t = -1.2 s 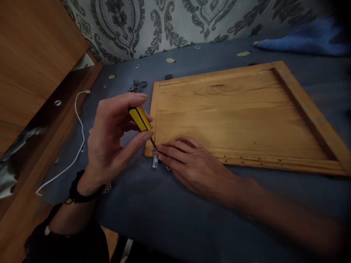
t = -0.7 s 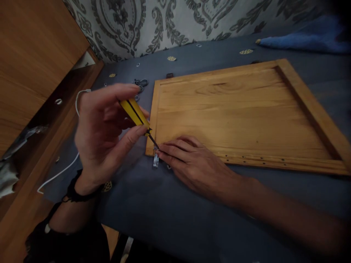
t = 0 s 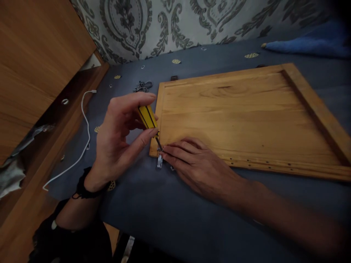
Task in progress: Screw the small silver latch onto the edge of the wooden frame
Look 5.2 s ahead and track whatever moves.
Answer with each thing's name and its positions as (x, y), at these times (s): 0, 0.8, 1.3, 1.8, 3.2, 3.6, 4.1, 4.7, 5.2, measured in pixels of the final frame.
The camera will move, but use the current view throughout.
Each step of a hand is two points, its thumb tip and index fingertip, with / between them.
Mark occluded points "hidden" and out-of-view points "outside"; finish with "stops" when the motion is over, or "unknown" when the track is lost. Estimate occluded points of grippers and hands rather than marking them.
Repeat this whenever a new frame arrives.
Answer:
yellow and black screwdriver: (150, 123) (147, 122) (150, 123) (149, 123) (150, 123) (150, 123) (148, 123) (143, 119) (151, 123)
left hand: (165, 137)/(158, 99) (163, 139)/(155, 95) (168, 142)/(157, 99) (159, 134)/(160, 101) (165, 139)/(163, 99) (160, 135)/(162, 101) (165, 139)/(153, 94) (164, 140)/(147, 93) (169, 143)/(162, 98)

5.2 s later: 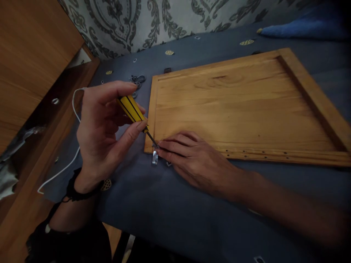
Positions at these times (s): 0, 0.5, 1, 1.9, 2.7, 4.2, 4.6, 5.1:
left hand: (159, 137)/(144, 86) (157, 137)/(145, 89) (158, 141)/(140, 89) (153, 134)/(128, 84) (161, 141)/(145, 89) (157, 136)/(147, 89) (149, 128)/(134, 79) (158, 141)/(143, 87)

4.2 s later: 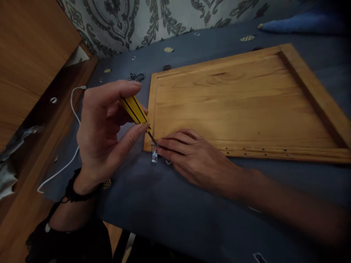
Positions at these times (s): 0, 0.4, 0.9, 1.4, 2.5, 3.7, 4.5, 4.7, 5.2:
yellow and black screwdriver: (138, 116) (129, 111) (137, 115) (139, 117) (138, 118) (139, 117) (147, 109) stops
left hand: (156, 134)/(145, 85) (147, 126)/(131, 74) (157, 139)/(140, 83) (161, 138)/(146, 86) (154, 129)/(143, 85) (158, 133)/(142, 84) (163, 130)/(154, 134) (159, 130)/(154, 132) (159, 130)/(154, 132)

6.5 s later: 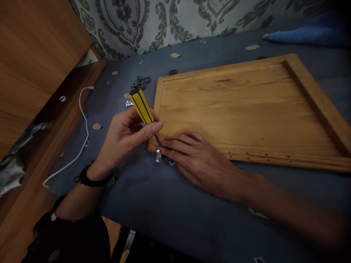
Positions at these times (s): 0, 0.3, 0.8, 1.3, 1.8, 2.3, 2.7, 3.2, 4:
yellow and black screwdriver: (145, 115) (142, 116) (141, 117) (139, 116) (142, 117) (144, 117) (138, 113) (144, 116) (144, 120)
left hand: (165, 123)/(158, 121) (165, 119)/(154, 112) (160, 122)/(143, 99) (156, 120)/(140, 106) (160, 124)/(151, 110) (154, 125)/(149, 96) (148, 120)/(142, 89) (153, 122)/(150, 94) (156, 128)/(148, 92)

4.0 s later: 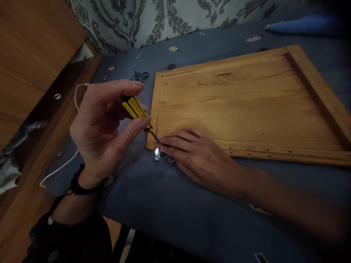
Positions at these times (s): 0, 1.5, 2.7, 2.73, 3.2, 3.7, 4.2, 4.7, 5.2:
yellow and black screwdriver: (140, 115) (139, 115) (141, 115) (141, 115) (141, 116) (137, 113) (140, 115) (141, 115) (124, 106)
left hand: (154, 124)/(143, 83) (157, 132)/(136, 84) (157, 123)/(152, 83) (157, 124)/(153, 84) (155, 128)/(138, 82) (151, 132)/(130, 85) (159, 137)/(138, 83) (161, 135)/(144, 83) (140, 119)/(114, 75)

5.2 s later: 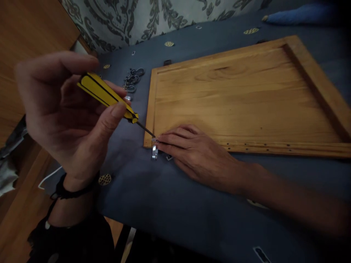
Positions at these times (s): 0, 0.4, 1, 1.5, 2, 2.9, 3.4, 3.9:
yellow and black screwdriver: (115, 103) (132, 111) (134, 111) (135, 113) (133, 111) (136, 113) (129, 109) (136, 112)
left hand: (134, 117)/(101, 70) (152, 123)/(125, 73) (153, 125)/(129, 75) (149, 122)/(128, 75) (152, 126)/(127, 75) (148, 125)/(131, 75) (141, 116)/(120, 73) (151, 126)/(132, 76)

